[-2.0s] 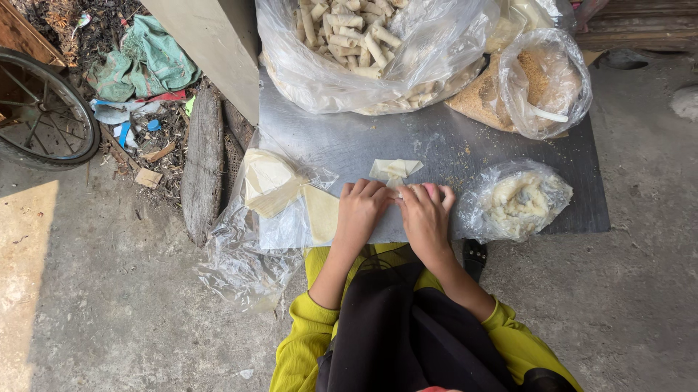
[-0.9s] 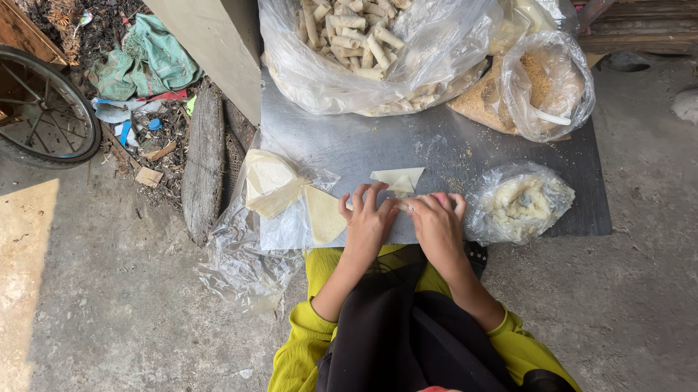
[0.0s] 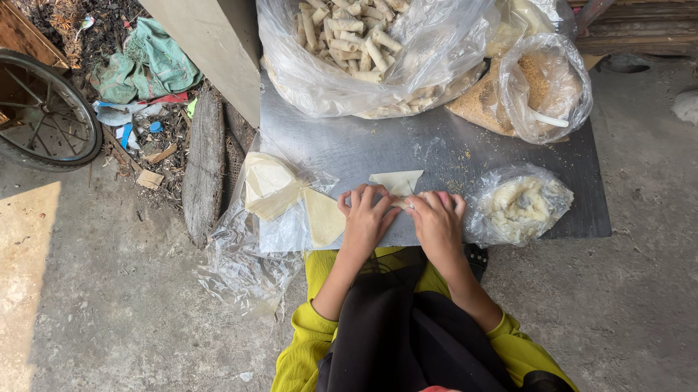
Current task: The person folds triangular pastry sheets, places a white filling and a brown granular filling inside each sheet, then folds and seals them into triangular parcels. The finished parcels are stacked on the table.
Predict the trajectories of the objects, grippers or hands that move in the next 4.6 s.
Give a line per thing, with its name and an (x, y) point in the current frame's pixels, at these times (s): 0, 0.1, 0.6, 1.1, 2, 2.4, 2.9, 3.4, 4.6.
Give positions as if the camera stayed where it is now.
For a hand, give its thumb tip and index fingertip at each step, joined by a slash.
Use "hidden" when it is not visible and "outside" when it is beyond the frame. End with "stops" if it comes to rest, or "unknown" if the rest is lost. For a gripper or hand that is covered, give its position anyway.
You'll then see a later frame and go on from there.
rolled pastry parcel: (398, 204) (401, 210) (406, 216) (401, 214) (405, 215) (416, 231) hidden hidden hidden
triangular pastry sheet: (397, 182) (397, 182) (397, 182) (397, 182) (427, 160) (426, 170) (406, 199) (425, 244) (422, 214)
left hand: (398, 210)/(394, 199) (400, 218)/(397, 208) (400, 219)/(398, 211) (400, 220)/(398, 209) (403, 225)/(400, 197) (402, 224)/(400, 194) (398, 214)/(396, 207) (415, 220)/(427, 205) (398, 186)/(394, 175)
right hand: (407, 209)/(408, 198) (410, 215)/(410, 205) (409, 227)/(412, 212) (409, 220)/(411, 209) (413, 225)/(416, 211) (422, 237)/(423, 223) (409, 45)/(413, 16) (530, 134)/(538, 111) (547, 113)/(537, 108)

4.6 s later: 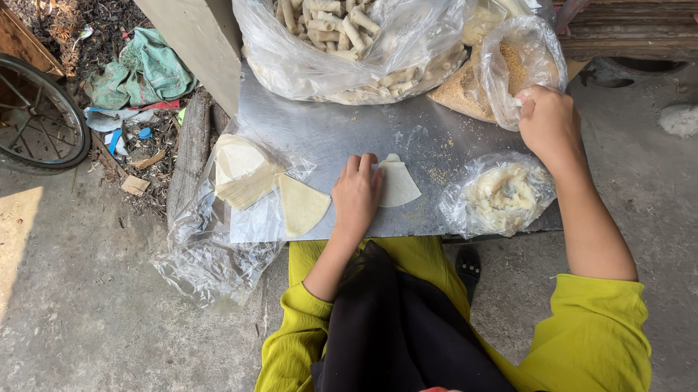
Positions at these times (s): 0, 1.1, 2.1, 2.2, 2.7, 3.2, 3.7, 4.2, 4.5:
triangular pastry sheet: (395, 183) (396, 193) (398, 199) (397, 197) (397, 201) (399, 198) stops
white plastic spoon: (519, 101) (502, 123) (509, 112) (572, 63) (529, 78) (476, 140) (409, 200) (533, 77) (537, 82)
left hand: (381, 173)/(376, 162) (387, 217)/(386, 211) (386, 226)/(384, 215) (381, 225)/(381, 212) (372, 222)/(371, 208) (379, 215)/(376, 209) (384, 215)/(382, 209) (388, 218)/(398, 203) (386, 221)/(396, 207)
right hand: (531, 101)/(520, 97) (535, 130)/(523, 128) (540, 128)/(532, 119) (596, 95)/(583, 87) (560, 87)/(543, 82) (515, 149)/(502, 143) (436, 224)/(423, 217) (563, 85)/(554, 79) (505, 139)/(511, 129)

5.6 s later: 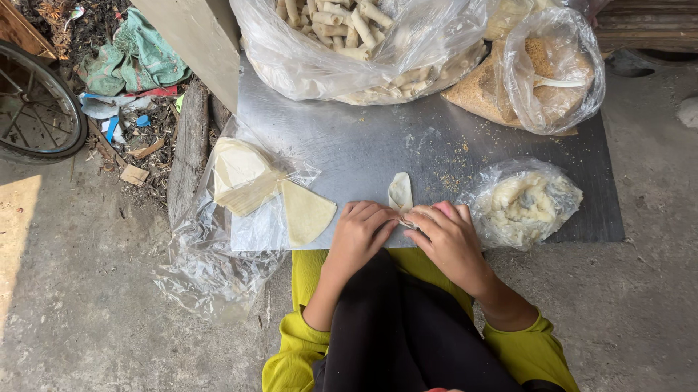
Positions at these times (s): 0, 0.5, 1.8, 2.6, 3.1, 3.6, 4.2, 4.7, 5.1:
triangular pastry sheet: (401, 204) (401, 193) (401, 187) (401, 192) (401, 190) (404, 198) (405, 202) (408, 201) (409, 206)
left hand: (394, 223)/(394, 217) (396, 208)/(395, 199) (397, 200)/(395, 191) (399, 203)/(396, 195) (398, 201)/(397, 189) (400, 204)/(398, 196) (403, 208)/(401, 196) (406, 211)/(407, 193) (415, 221)/(406, 198)
right hand: (405, 233)/(406, 214) (404, 202)/(405, 195) (402, 197)/(402, 187) (402, 204)/(404, 192) (404, 201)/(405, 187) (410, 206)/(407, 193) (409, 206)/(412, 196) (413, 203)/(415, 194) (446, 204)/(450, 194)

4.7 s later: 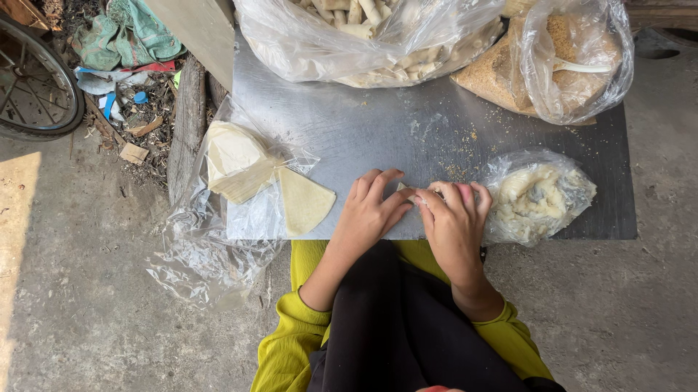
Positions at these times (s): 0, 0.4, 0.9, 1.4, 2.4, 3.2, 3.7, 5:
triangular pastry sheet: (411, 197) (412, 202) (404, 206) (386, 236) (388, 246) (407, 157) hidden hidden
triangular pastry sheet: (304, 200) (304, 200) (304, 200) (304, 200) (304, 200) (306, 197) (304, 200) (388, 152)
left hand: (409, 207)/(410, 189) (417, 218)/(410, 193) (401, 214)/(404, 192) (379, 242)/(373, 233) (384, 253)/(375, 239) (337, 233)/(326, 210) (315, 224)/(308, 220) (333, 229)/(323, 213)
right hand: (416, 199)/(419, 189) (452, 202)/(457, 191) (422, 218)/(430, 195) (391, 246)/(386, 225) (393, 254)/(396, 240) (418, 169)/(420, 139) (387, 208)/(382, 188) (402, 169)/(402, 160)

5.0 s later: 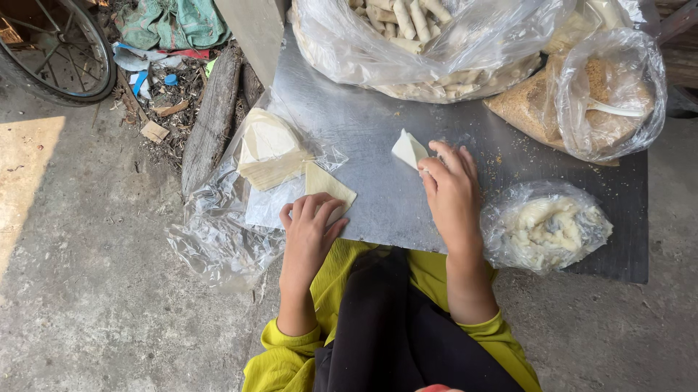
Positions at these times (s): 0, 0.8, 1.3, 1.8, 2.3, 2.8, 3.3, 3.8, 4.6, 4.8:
triangular pastry sheet: (327, 187) (338, 195) (410, 182) (420, 188) (418, 184) (414, 165) (413, 173) (414, 181) (417, 165) (417, 165)
triangular pastry sheet: hidden hidden (319, 178) (319, 178) (319, 178) (319, 178) (328, 183) (323, 185) (403, 205) (406, 206)
triangular pastry sheet: hidden hidden hidden hidden hidden hidden hidden (335, 208) (326, 192) (325, 190)
left hand: (347, 220)/(340, 202) (362, 226)/(360, 220) (378, 199)/(375, 187) (400, 157)/(397, 143) (411, 129)/(409, 124) (369, 191)/(363, 181) (336, 213)/(334, 206) (319, 200)/(317, 194) (330, 225)/(323, 207) (325, 217)/(321, 211)
right hand: (422, 171)/(424, 163) (387, 231)/(383, 203) (424, 201)/(425, 191) (438, 208)/(429, 187) (425, 200)/(426, 193) (432, 176)/(435, 168) (413, 197)/(414, 189) (409, 219)/(410, 193) (416, 225)/(415, 215) (424, 227)/(419, 212)

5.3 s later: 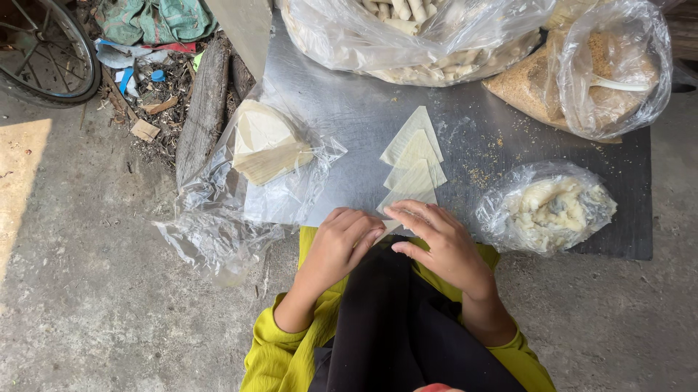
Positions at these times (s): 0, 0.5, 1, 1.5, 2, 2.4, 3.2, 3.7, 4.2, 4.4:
triangular pastry sheet: (388, 225) (411, 199) (415, 206) stops
plastic bag of white paste: (549, 208) (549, 208) (549, 208) (549, 208) (549, 208) (547, 191) (570, 177) (564, 178) (561, 175) (555, 175)
left hand: (379, 231)/(376, 225) (396, 224)/(400, 214) (391, 233)/(399, 219) (401, 227)/(403, 216) stops
right hand: (396, 247)/(392, 211) (428, 224)/(428, 212) (486, 240)/(478, 222) (558, 221)/(552, 199) (538, 213)/(551, 201) (563, 194)/(573, 178) (590, 179)/(595, 158) (553, 204)/(553, 180) (560, 181)/(562, 171) (560, 177)/(558, 169)

